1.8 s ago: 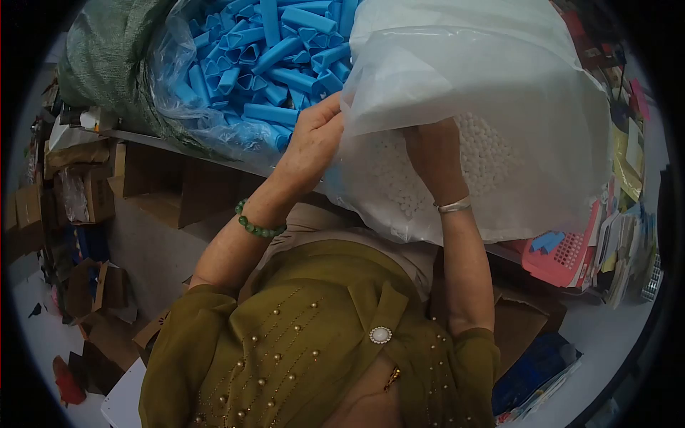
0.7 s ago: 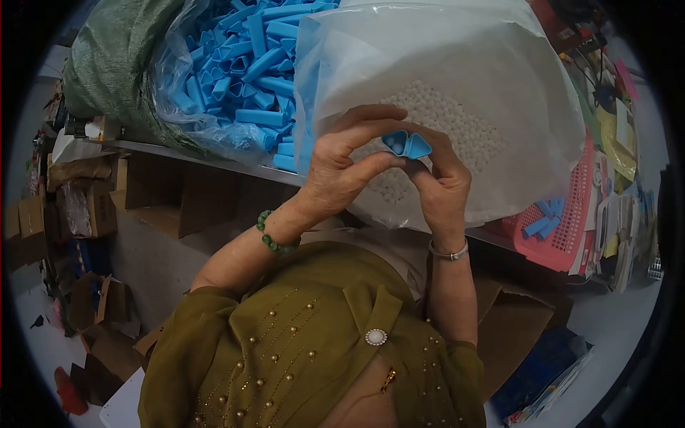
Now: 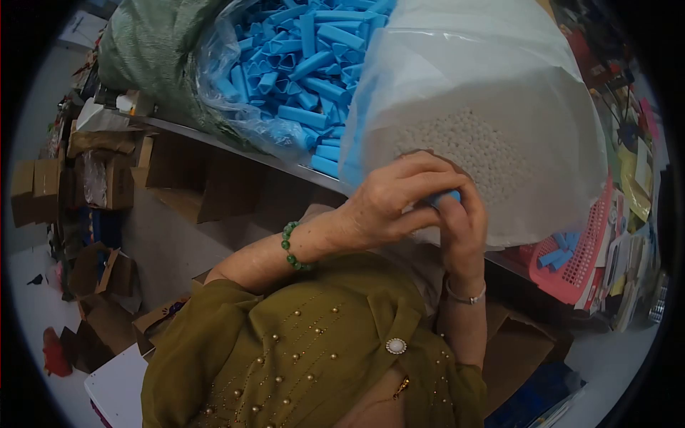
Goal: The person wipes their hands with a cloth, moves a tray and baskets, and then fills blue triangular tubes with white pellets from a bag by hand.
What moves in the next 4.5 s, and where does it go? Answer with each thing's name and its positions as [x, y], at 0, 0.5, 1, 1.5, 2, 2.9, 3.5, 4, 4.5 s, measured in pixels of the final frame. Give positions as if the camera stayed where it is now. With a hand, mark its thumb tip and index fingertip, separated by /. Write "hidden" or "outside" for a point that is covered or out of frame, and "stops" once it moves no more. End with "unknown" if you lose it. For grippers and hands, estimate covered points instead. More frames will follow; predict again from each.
blue triangular tube: [311, 64] [297, 47] [384, 221] [458, 157] [422, 141] [430, 141] [432, 197] [445, 224] hidden
left hand: [439, 204]/[455, 178] [299, 68]/[301, 59] [356, 220]/[379, 195] [338, 100]/[350, 95] [371, 126]/[388, 130] [360, 114]/[375, 105] [428, 212]/[447, 185] [436, 229]/[457, 204] [314, 96]/[327, 79]
right hand: [454, 198]/[445, 162] [591, 252]/[605, 247] [411, 224]/[409, 197] [460, 167]/[464, 161] [421, 145]/[422, 132] [432, 155]/[430, 136] [451, 197]/[431, 173] [454, 233]/[438, 196] [600, 275]/[604, 261]

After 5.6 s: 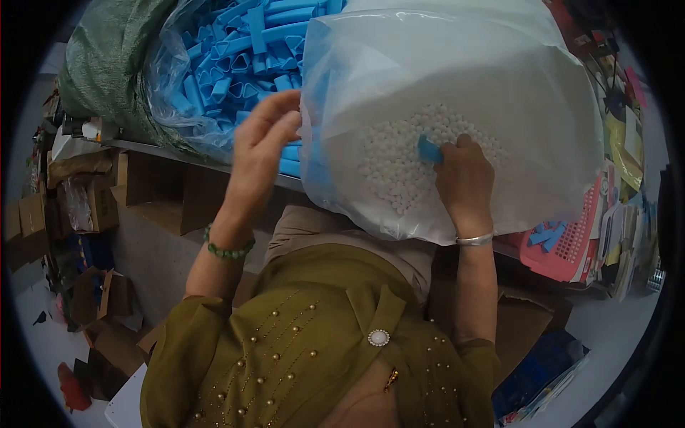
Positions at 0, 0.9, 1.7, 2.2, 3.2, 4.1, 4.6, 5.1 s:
blue triangular tube: [431, 150] [401, 133] [410, 135] [410, 150] [407, 190] hidden hidden hidden
blue triangular tube: hidden hidden hidden hidden hidden hidden [228, 136] [435, 190]
left hand: [297, 125]/[307, 105] [344, 122]/[359, 113] [318, 124]/[334, 111] [317, 116]/[340, 106] [392, 205]/[411, 172] [287, 124]/[282, 112] [222, 136]/[216, 137] [302, 135]/[308, 111]
right hand: [439, 161]/[442, 147] [409, 136]/[407, 123] [410, 151]/[413, 133] [392, 114]/[388, 110] [423, 193]/[400, 166] [580, 240]/[592, 234] [417, 225]/[420, 203] [439, 206]/[443, 200]

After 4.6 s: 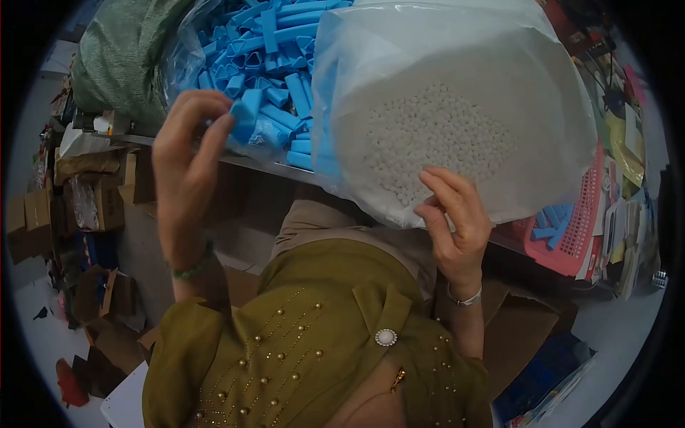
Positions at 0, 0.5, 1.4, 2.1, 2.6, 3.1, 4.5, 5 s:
blue triangular tube: [244, 116] [438, 178] [413, 125] [412, 112] [404, 166] [416, 190] hidden hidden
blue triangular tube: hidden hidden hidden hidden hidden hidden [359, 239] [395, 165]
left hand: [239, 114]/[233, 116] [312, 119]/[317, 99] [320, 100]/[336, 101] [302, 92]/[320, 84] [397, 180]/[410, 142] [411, 208]/[426, 177] [338, 222]/[357, 216] [297, 110]/[300, 86]
right hand: [421, 205]/[423, 181] [442, 194]/[446, 188] [412, 139]/[418, 124] [403, 120]/[405, 106] [409, 177]/[402, 151] [418, 184]/[391, 163] [376, 255]/[364, 227] [422, 103]/[421, 95]

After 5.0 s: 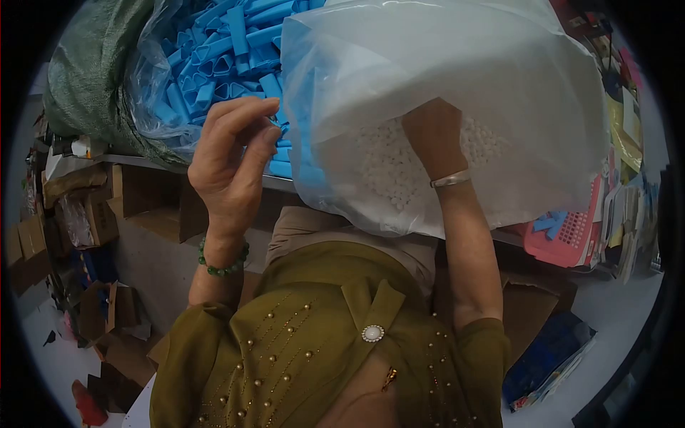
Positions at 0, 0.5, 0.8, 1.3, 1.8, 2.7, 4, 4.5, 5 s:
blue triangular tube: [388, 182] [407, 123] [403, 124] [396, 127] [404, 207] hidden hidden hidden hidden
blue triangular tube: hidden hidden hidden hidden hidden hidden [325, 250] [427, 147] [403, 118]
left hand: [271, 130]/[271, 103] [273, 128]/[271, 101] [264, 128]/[262, 103] [269, 172]/[267, 142] [390, 216]/[413, 189] [210, 104]/[191, 94] [379, 243]/[391, 226] [275, 149]/[281, 126] [293, 120]/[313, 107]
right hand: [414, 98]/[412, 88] [407, 136]/[408, 117] [413, 132]/[414, 123] [393, 142]/[391, 118] [430, 205]/[398, 178] [588, 230]/[604, 226] [359, 256]/[346, 227] [438, 159]/[441, 146] [387, 127]/[391, 115]

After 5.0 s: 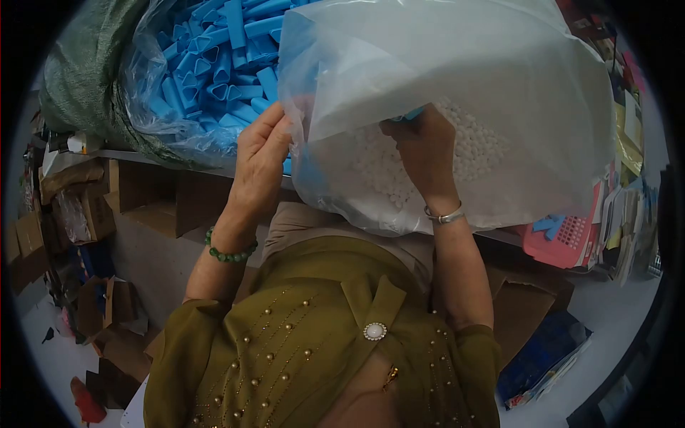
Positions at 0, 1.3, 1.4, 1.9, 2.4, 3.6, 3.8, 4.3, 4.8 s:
blue triangular tube: [405, 114] [413, 228] [407, 250] hidden hidden hidden hidden hidden hidden
blue triangular tube: hidden hidden hidden hidden [309, 229] [403, 129] [392, 111] [403, 123] [416, 165]
left hand: [291, 115]/[312, 102] [393, 239]/[419, 216] [398, 262]/[423, 233] [264, 115]/[278, 109] [308, 245]/[306, 213] [283, 176]/[268, 138] [280, 176]/[265, 138] [304, 214]/[289, 180] [382, 204]/[388, 152]
right hand: [388, 123]/[392, 111] [400, 238]/[369, 196] [413, 255]/[384, 203] [588, 232]/[604, 220] [348, 250]/[350, 221] [400, 145]/[410, 130] [398, 123]/[403, 122] [396, 136]/[402, 121] [419, 176]/[422, 159]

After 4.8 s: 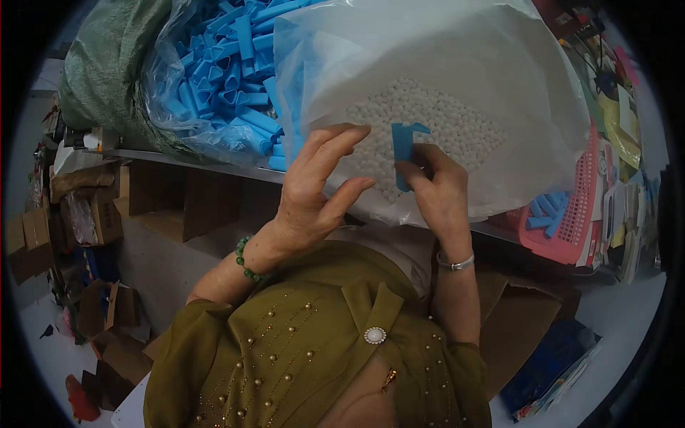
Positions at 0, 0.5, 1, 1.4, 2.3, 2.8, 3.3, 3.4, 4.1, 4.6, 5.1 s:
blue triangular tube: [404, 156] [405, 146] [390, 176] [404, 192] hidden hidden hidden hidden hidden hidden hidden
blue triangular tube: hidden hidden hidden hidden hidden [213, 91] [408, 150] [399, 147] [388, 122] [390, 138] [393, 157]
left hand: [368, 182]/[368, 132] [352, 179]/[357, 135] [379, 187]/[396, 155] [389, 203]/[410, 176] [260, 100]/[271, 86] [216, 108]/[222, 94] [293, 163]/[306, 133] [285, 149]/[287, 116] [272, 148]/[266, 121] [255, 150]/[243, 122] [356, 196]/[364, 153]
right hand: [405, 164]/[410, 152] [414, 165]/[414, 147] [393, 183]/[388, 156] [409, 188]/[376, 160] [501, 231]/[497, 203] [398, 200]/[403, 180] [401, 168]/[407, 158] [400, 154]/[408, 149] [382, 133]/[388, 122] [376, 103]/[384, 99] [393, 161]/[395, 135]

